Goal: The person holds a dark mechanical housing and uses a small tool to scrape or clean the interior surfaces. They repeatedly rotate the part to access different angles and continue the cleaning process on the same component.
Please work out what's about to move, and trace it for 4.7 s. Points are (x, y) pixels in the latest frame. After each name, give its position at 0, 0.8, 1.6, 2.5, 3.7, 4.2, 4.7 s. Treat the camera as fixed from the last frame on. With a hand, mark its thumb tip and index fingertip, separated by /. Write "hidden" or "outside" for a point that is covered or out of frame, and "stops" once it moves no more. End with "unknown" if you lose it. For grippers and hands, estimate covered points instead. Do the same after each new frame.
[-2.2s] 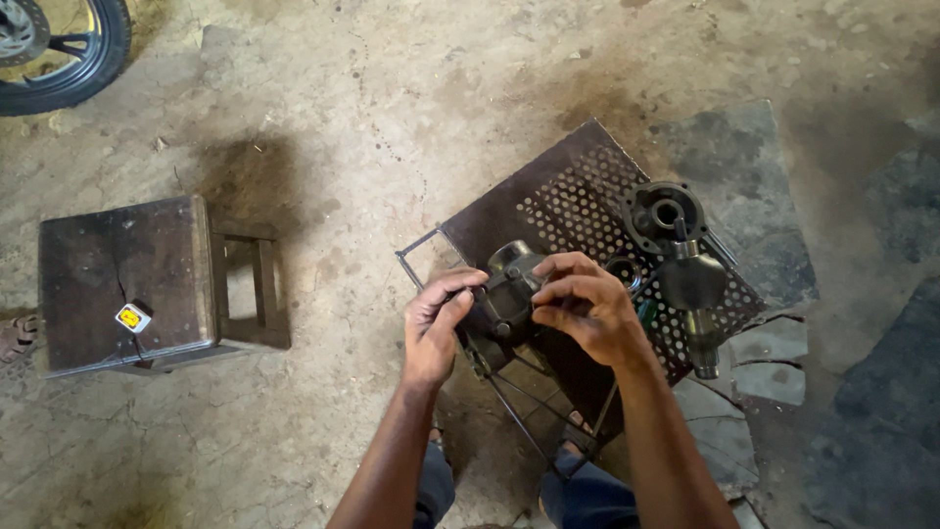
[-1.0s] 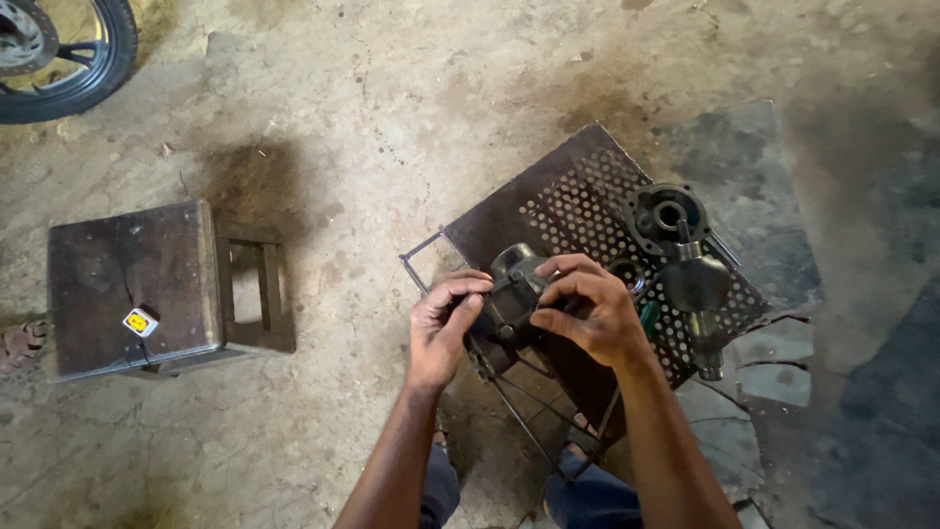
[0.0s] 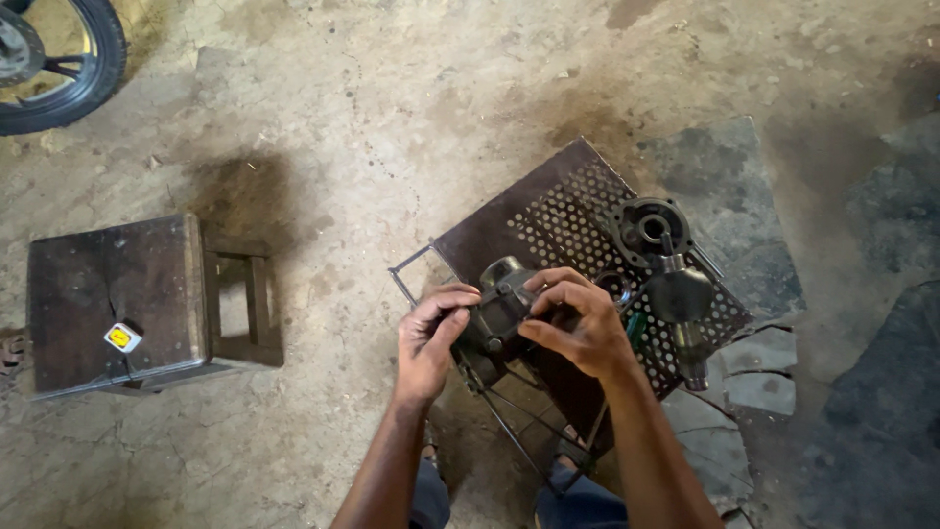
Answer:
left hand: (465, 314)/(474, 301) (467, 313)/(479, 300) (474, 315)/(475, 299) (473, 315)/(477, 295) (469, 309)/(473, 300) (482, 312)/(478, 298) (486, 314)/(483, 298)

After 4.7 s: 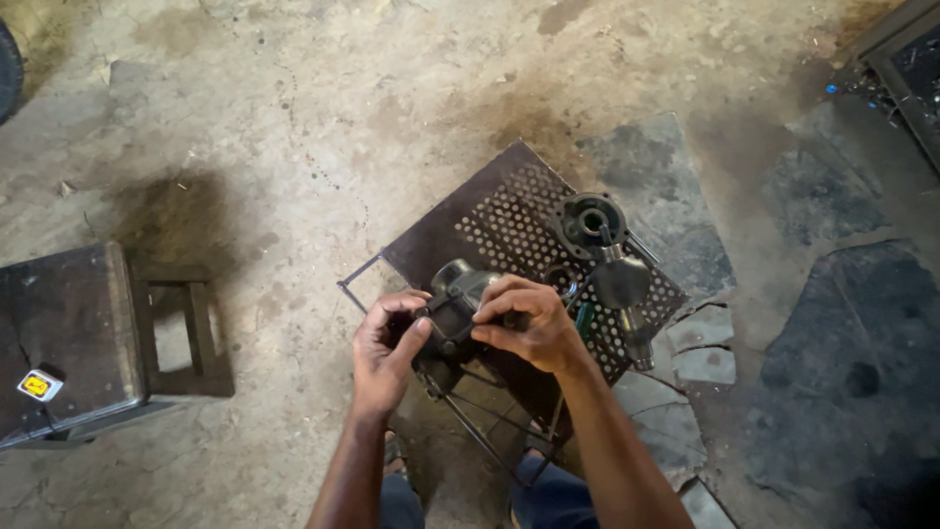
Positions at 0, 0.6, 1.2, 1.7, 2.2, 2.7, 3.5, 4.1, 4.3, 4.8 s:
right hand: (477, 336)/(478, 320) (483, 331)/(480, 317) (484, 333)/(479, 315) (483, 326)/(484, 316) (512, 276)/(498, 278) (448, 300)/(459, 283) (457, 295)/(457, 280) stops

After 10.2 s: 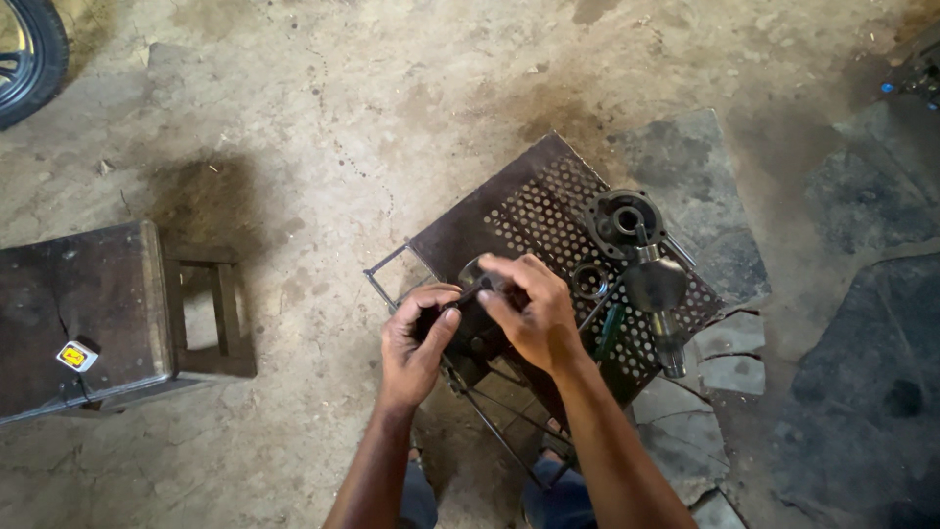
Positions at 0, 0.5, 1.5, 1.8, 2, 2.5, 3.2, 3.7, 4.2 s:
right hand: (485, 296)/(487, 263) (479, 290)/(487, 273) (480, 292)/(477, 271) (482, 288)/(483, 272) (491, 288)/(484, 271) (531, 274)/(519, 280) (475, 351)/(462, 336) (471, 357)/(471, 332) (458, 354)/(470, 335)

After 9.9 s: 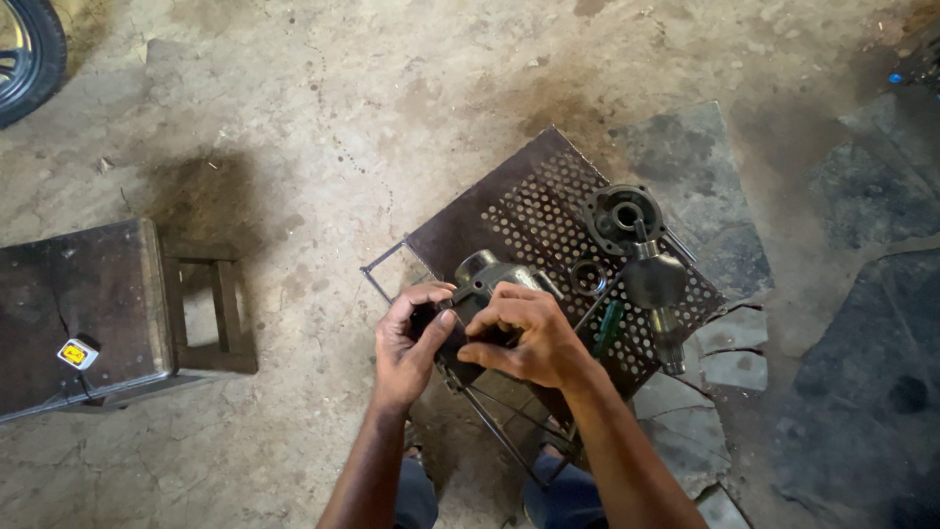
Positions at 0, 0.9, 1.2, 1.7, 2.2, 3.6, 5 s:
right hand: (464, 357)/(471, 329) (467, 363)/(469, 329) (464, 361)/(469, 330) (465, 353)/(469, 330) (460, 359)/(469, 335) (567, 320)/(569, 303) (570, 303)/(576, 290)

